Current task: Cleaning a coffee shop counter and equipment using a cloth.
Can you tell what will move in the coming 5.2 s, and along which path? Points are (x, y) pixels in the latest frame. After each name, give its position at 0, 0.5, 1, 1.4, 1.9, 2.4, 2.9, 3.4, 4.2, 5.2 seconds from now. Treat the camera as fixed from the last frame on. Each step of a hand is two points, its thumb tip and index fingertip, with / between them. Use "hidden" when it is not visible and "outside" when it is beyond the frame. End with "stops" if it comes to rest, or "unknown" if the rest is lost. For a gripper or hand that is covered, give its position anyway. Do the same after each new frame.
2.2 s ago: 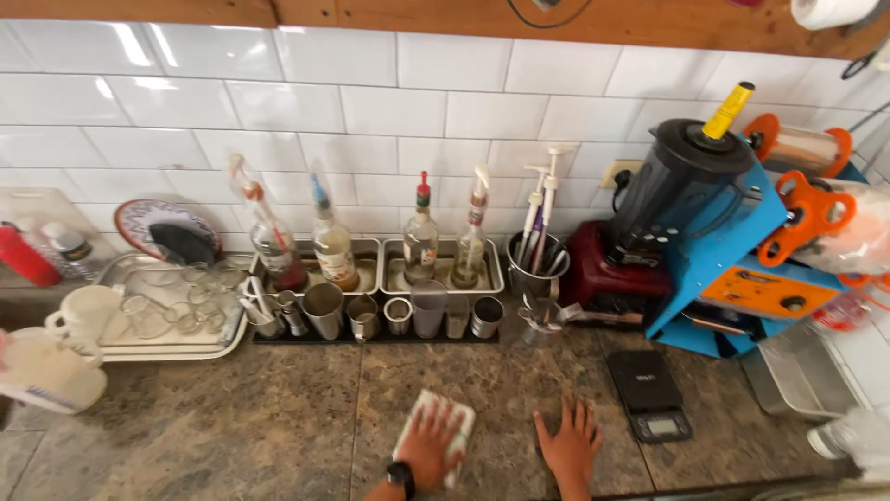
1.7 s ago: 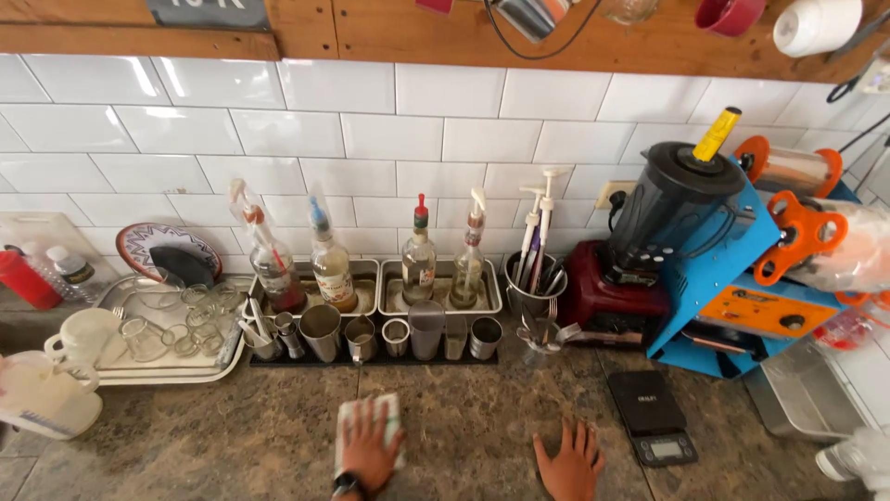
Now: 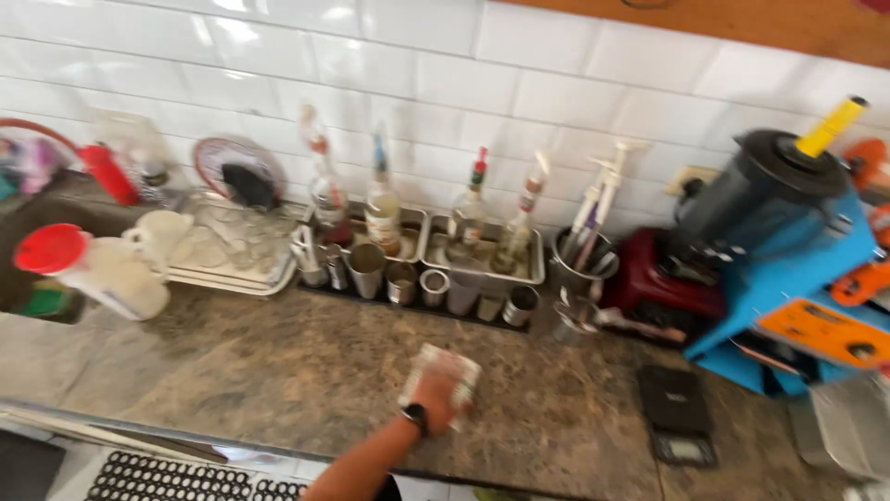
folded white cloth with green checks: (439, 384) (376, 421) (464, 434) (364, 393) (449, 427) (380, 364) (345, 411) (380, 380) (381, 410) (335, 376)
left hand: (466, 400)/(461, 361) (406, 431)/(401, 392) (489, 455)/(489, 415) (393, 405)/(384, 365) (470, 449)/(479, 408) (408, 372)/(396, 337) (376, 417)/(360, 381) (405, 387)/(402, 350) (405, 431)/(408, 389) (364, 394)/(356, 351)

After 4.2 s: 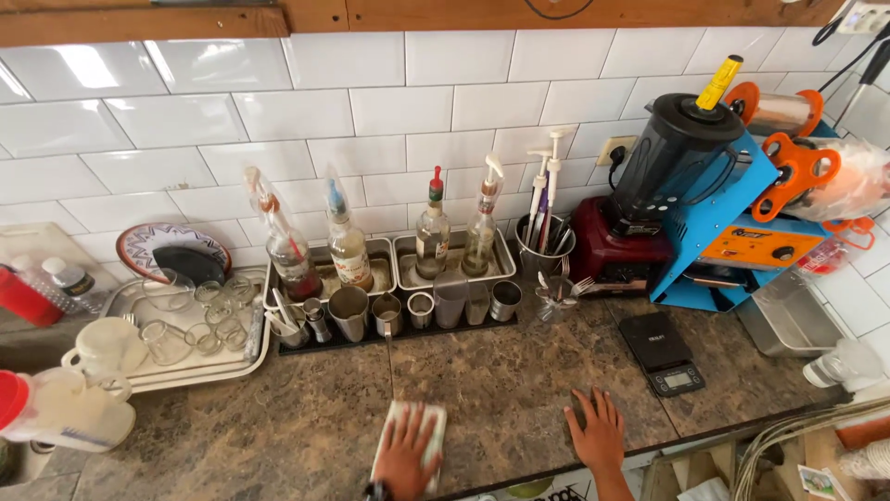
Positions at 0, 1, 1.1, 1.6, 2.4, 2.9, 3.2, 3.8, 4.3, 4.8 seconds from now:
folded white cloth with green checks: (410, 444) (350, 429) (362, 416) (404, 445) (409, 442) (438, 434) (419, 435) (413, 445) (453, 397) (408, 422)
left hand: (438, 454)/(430, 413) (384, 435)/(363, 397) (398, 418)/(376, 382) (422, 457)/(430, 421) (427, 454)/(435, 420) (461, 450)/(465, 413) (439, 443)/(445, 415) (442, 443)/(445, 423) (484, 415)/(475, 372) (428, 434)/(431, 400)

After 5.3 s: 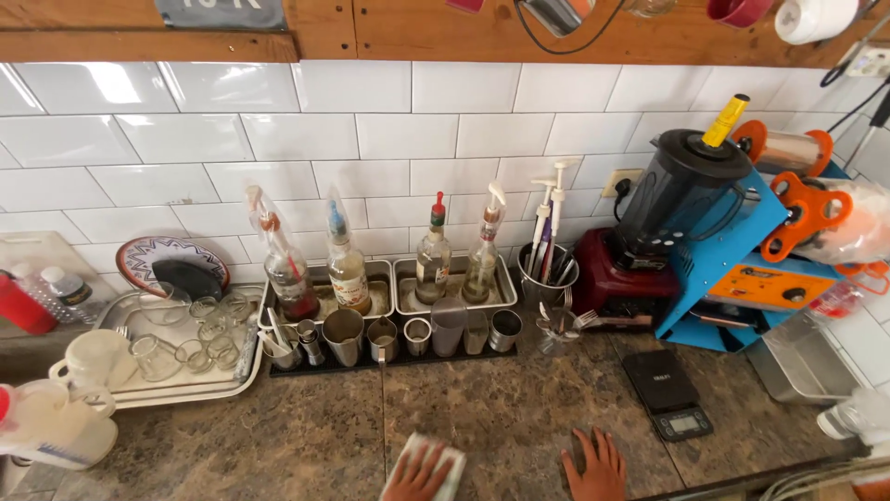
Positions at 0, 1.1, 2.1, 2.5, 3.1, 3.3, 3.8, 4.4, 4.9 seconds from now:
folded white cloth with green checks: (424, 472) (390, 487) (398, 457) (426, 429) (395, 450) (414, 419) (415, 456) (401, 447) (399, 488)
left hand: (451, 491)/(450, 453) (414, 496)/(415, 467) (433, 468)/(421, 424) (458, 443)/(446, 400) (427, 461)/(416, 416) (445, 428)/(432, 387) (446, 462)/(432, 419) (435, 448)/(411, 413) (433, 485)/(411, 447)

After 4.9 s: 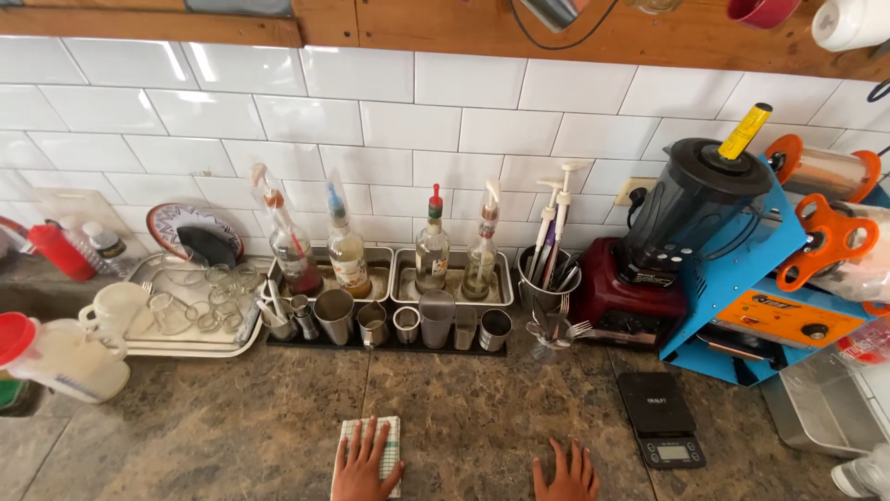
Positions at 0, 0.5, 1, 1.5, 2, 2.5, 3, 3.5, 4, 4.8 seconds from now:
folded white cloth with green checks: (369, 456) (379, 429) (352, 472) (398, 411) (379, 455) (392, 426) (357, 437) (410, 470) (420, 426) (399, 419)
left hand: (404, 461)/(385, 420) (410, 434)/(395, 394) (393, 487)/(375, 443) (429, 420)/(416, 379) (412, 475)/(403, 429) (422, 438)/(412, 396) (395, 443)/(375, 403) (426, 488)/(436, 454) (451, 445)/(443, 401) (434, 431)/(423, 390)

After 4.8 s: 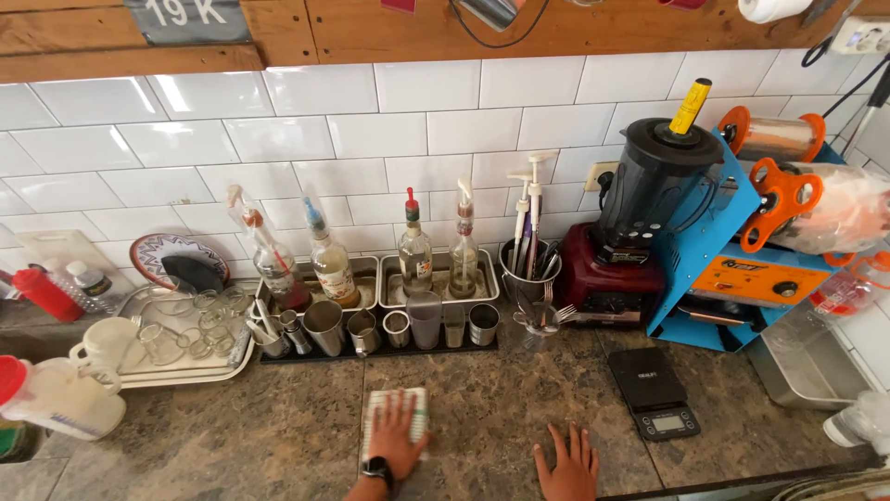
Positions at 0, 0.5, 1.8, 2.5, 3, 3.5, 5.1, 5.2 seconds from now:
folded white cloth with green checks: (395, 424) (362, 463) (487, 421) (522, 438) (552, 437) (532, 465) (539, 432) (536, 430)
left hand: (431, 433)/(415, 393) (399, 475)/(377, 432) (376, 442)/(360, 411) (379, 445)/(364, 418) (388, 442)/(370, 414) (381, 447)/(366, 417) (378, 449)/(357, 418) (382, 453)/(365, 422)
right hand: (533, 448)/(548, 428) (534, 450)/(551, 431) (464, 438)/(484, 398) (486, 443)/(517, 413) (508, 425)/(540, 411) (517, 457)/(537, 441) (506, 432)/(537, 408) (502, 424)/(539, 405)

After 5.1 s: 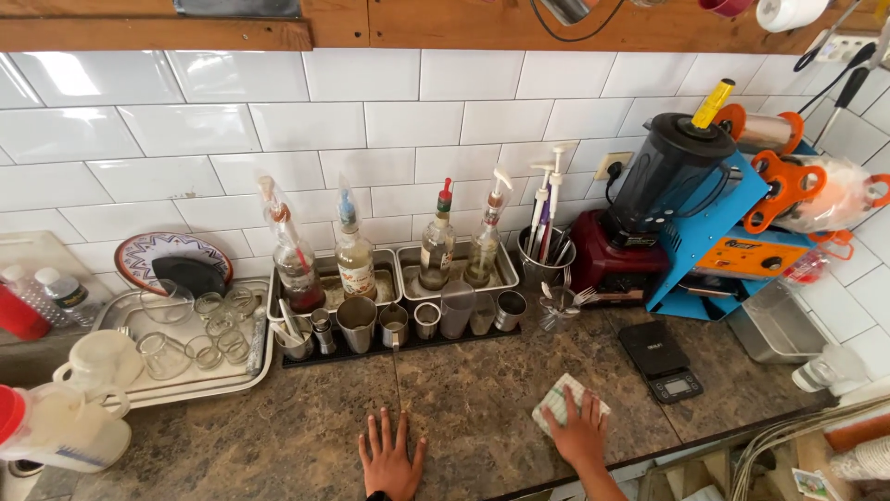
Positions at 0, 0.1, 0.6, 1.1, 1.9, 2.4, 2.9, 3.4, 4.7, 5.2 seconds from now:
folded white cloth with green checks: (570, 408) (564, 406) (535, 434) (537, 423) (584, 430) (540, 441) (533, 415) (612, 406) (544, 429) (538, 415)
right hand: (541, 411)/(564, 386) (534, 405)/(562, 384) (508, 450)/(524, 410) (515, 432)/(532, 398) (554, 434)/(569, 406) (519, 452)/(528, 416) (505, 427)/(528, 394) (580, 398)/(611, 383) (536, 440)/(536, 412) (514, 422)/(533, 394)

